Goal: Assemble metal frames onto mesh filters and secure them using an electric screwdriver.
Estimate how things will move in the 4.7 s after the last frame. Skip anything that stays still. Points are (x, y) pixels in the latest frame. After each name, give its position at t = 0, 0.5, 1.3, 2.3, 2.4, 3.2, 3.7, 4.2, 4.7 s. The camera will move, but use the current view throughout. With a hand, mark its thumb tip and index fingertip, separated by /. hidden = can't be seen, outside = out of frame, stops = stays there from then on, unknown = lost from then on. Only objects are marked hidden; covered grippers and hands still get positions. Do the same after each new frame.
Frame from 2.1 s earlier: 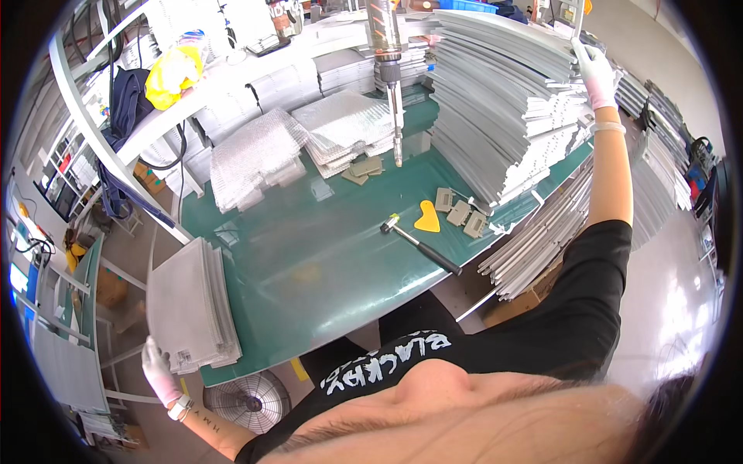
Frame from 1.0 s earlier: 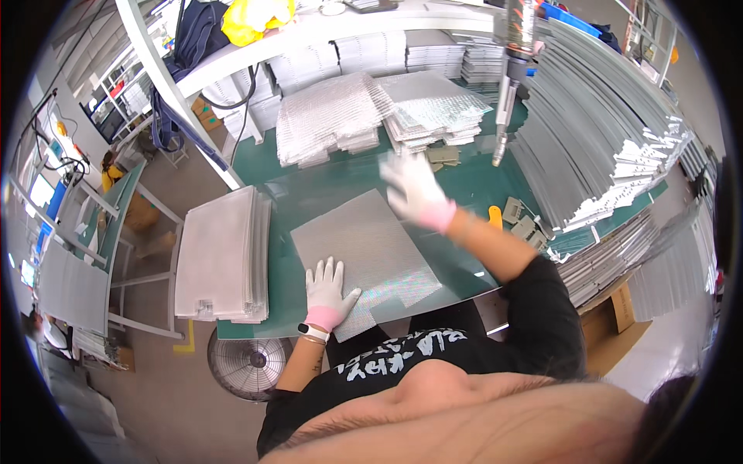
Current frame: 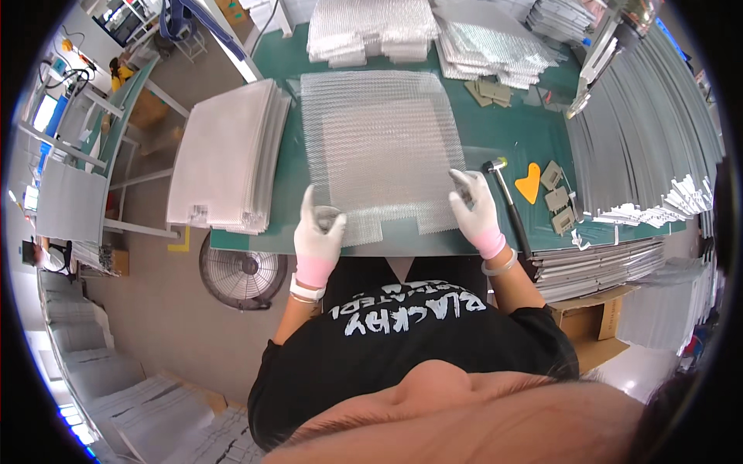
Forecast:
silver expanded mesh sheet: (381, 151) (386, 167) (388, 169) (397, 166) (397, 166) hidden hidden hidden hidden
silver expanded mesh sheet: (493, 37) (493, 37) (493, 37) (535, 25) (440, 135) (390, 154) (387, 163) (398, 163) (407, 198)
left hand: (342, 216)/(309, 187) (352, 225)/(323, 198) (346, 221)/(333, 183) (375, 221)/(377, 188) (410, 202)/(408, 156) (365, 203)/(336, 169) (363, 204)/(337, 175) (359, 196)/(331, 165) (385, 257)/(374, 232)
right hand: (454, 196)/(452, 175) (440, 207)/(445, 182) (451, 172)/(449, 156) (519, 79)/(525, 51) (435, 192)/(433, 174) (446, 187)/(464, 147) (436, 187)/(448, 158) (444, 182)/(455, 160) (548, 194)/(570, 170)

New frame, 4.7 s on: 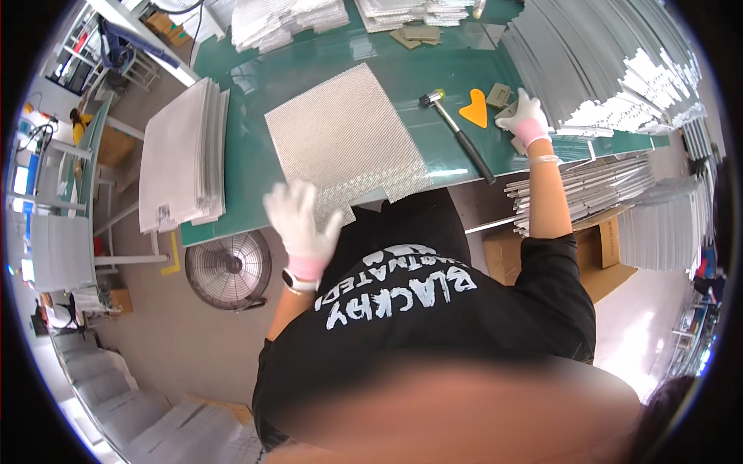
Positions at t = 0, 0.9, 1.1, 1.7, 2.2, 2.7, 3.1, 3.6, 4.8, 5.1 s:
silver expanded mesh sheet: (345, 142) (345, 142) (345, 142) (345, 142) (345, 142) (372, 157) (375, 166) (369, 157) (363, 122) (363, 122)
grey-green plastic latch: (509, 117) (375, 224) (375, 222) (370, 228) (371, 219) (420, 217) (418, 220) (408, 207) (374, 169) (374, 169)
aluminium frame strip: hidden (494, 223) (494, 223) (494, 223) (494, 223) (494, 223) (494, 223) (494, 223) (446, 273) (462, 265)
left hand: (336, 212)/(314, 187) (345, 223)/(354, 220) (359, 224)/(367, 227) (362, 226)/(370, 229) (356, 260)/(362, 255) (410, 201)/(415, 170) (407, 208)/(414, 178) (395, 192)/(403, 167) (258, 232)/(287, 241) (296, 247)/(320, 256)
right hand: (503, 119)/(521, 91) (384, 217)/(383, 220) (381, 215)/(384, 224) (390, 212)/(386, 216) (374, 230)/(369, 223) (425, 202)/(414, 205) (422, 203)/(417, 203) (403, 192)/(394, 202) (630, 198)/(619, 191) (473, 74)/(454, 77)

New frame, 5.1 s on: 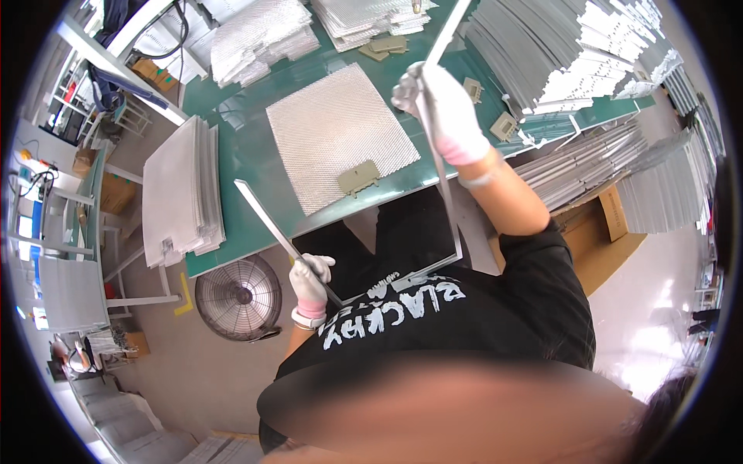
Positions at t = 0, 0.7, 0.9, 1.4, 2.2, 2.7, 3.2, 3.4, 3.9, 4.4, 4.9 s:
silver expanded mesh sheet: (340, 135) (313, 129) (305, 120) (279, 142) (302, 115) (290, 78) (245, 27) (246, 18) (280, 2) (300, 63) (301, 92)
grey-green plastic latch: (358, 176) (313, 175) (311, 160) (303, 172) (337, 157) (346, 172) (297, 127) (292, 113) (313, 94) (334, 148) (334, 160)
aluminium frame strip: (457, 256) (418, 218) (418, 222) (435, 221) (439, 219) (424, 218) (397, 189) (390, 163) (406, 155) (409, 137) (402, 151)
left hand: (294, 262)/(319, 270) (381, 170)/(378, 163) (351, 136)/(363, 132) (357, 144)/(355, 134) (275, 182)/(265, 158) (259, 216)/(211, 181) (192, 190)/(177, 179) (189, 168)/(176, 160) (222, 134)/(204, 115) (280, 174)/(270, 161) (249, 158)/(235, 141)
right hand: (430, 68)/(413, 75) (403, 190)/(399, 164) (399, 180)/(392, 157) (378, 158)/(365, 140) (395, 126)/(386, 122) (424, 141)/(413, 115) (394, 87)/(381, 55) (396, 74)/(384, 38) (400, 59)/(424, 74) (398, 126)/(393, 109) (403, 81)/(395, 63)

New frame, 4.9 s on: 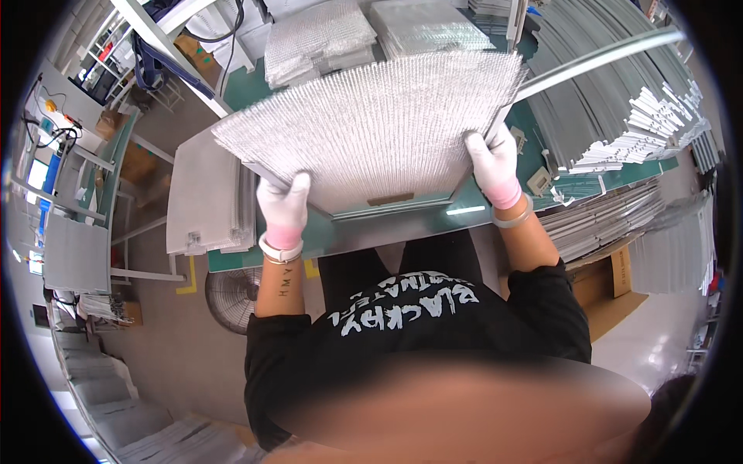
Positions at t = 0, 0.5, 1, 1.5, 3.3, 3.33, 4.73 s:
silver expanded mesh sheet: (377, 130) (378, 152) (414, 276) (418, 281) (422, 270) (420, 271) (424, 283)
grey-green plastic latch: (391, 198) (389, 205) (389, 208) (394, 212) (393, 207) (391, 208) (394, 216)
aluminium frame strip: (453, 198) (446, 196) (442, 185) (446, 189) (441, 179) (438, 180) (443, 188)
left hand: (303, 175)/(290, 155) (262, 166)/(260, 141) (355, 256)/(368, 232) (370, 225)/(385, 208) (329, 239)/(341, 229) (339, 232)/(350, 223) (427, 195)/(426, 194)
right hand: (468, 133)/(464, 113) (498, 101)/(485, 86) (537, 285)/(511, 260) (536, 283)/(522, 265) (535, 251)/(520, 245) (530, 249)/(517, 243) (543, 252)/(518, 244)

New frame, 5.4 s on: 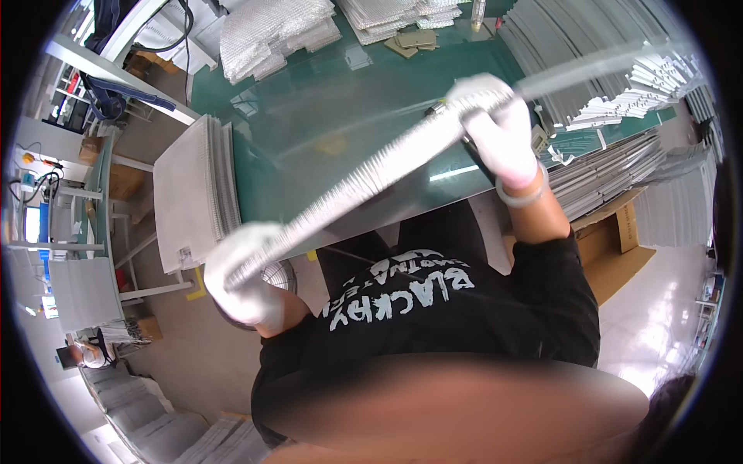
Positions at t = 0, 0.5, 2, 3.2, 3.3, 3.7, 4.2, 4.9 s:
silver expanded mesh sheet: (366, 186) (348, 150) (335, 181) (336, 223) (349, 208) (362, 193) (356, 199) (419, 272)
grey-green plastic latch: (370, 191) (361, 184) (363, 213) hidden hidden hidden hidden (400, 210)
aluminium frame strip: (447, 130) (420, 154) (429, 184) (387, 203) (441, 193) (449, 188) (447, 191) (457, 186)
left hand: (250, 290)/(261, 241) (245, 194)/(240, 183) (248, 196)/(240, 178) (348, 232)/(344, 213) (353, 226)/(347, 206) (358, 221)/(346, 199) (357, 229)/(347, 203) (350, 225)/(352, 224)
right hand: (457, 115)/(452, 107) (434, 79)/(439, 64) (460, 110)/(408, 94) (463, 211)/(391, 213) (460, 184)/(386, 183) (453, 154)/(387, 159) (463, 173)/(384, 174) (500, 320)/(463, 325)

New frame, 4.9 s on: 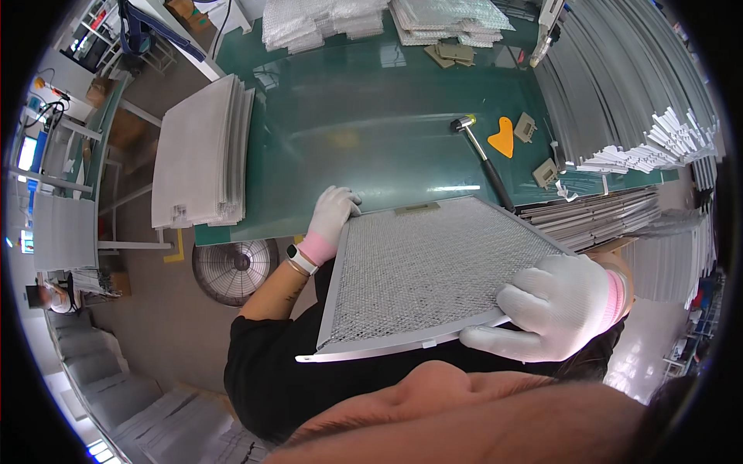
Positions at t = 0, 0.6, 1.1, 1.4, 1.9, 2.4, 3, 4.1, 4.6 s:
silver expanded mesh sheet: (424, 273) (404, 213) (398, 133) (408, 151) (417, 147) (406, 148) (386, 126) (347, 108) (343, 111)
grey-green plastic latch: (417, 209) (412, 193) (405, 172) (416, 187) (423, 195) (417, 194) (379, 192) (286, 108) (284, 112)
aluminium frame strip: (476, 197) (434, 227) (468, 174) (481, 189) (492, 197) (485, 197) (453, 196) (335, 150) (333, 149)
black-handled mallet: (488, 162) (488, 162) (488, 162) (488, 162) (488, 162) (488, 162) (488, 166) (566, 147) (510, 158)
left hand: (355, 216)/(356, 215) (344, 247)/(343, 217) (325, 118)/(317, 94) (315, 117)/(283, 81) (304, 94)/(269, 82) (287, 101)/(268, 81) (250, 87)/(241, 55) (485, 99)/(475, 39) (492, 113)/(483, 63)
right hand: (507, 326)/(477, 325) (501, 227)/(453, 220) (470, 97)/(419, 72) (470, 112)/(419, 85) (477, 99)/(414, 73) (467, 106)/(408, 82) (501, 162)/(511, 144) (584, 198)/(586, 149) (518, 185)/(520, 151)

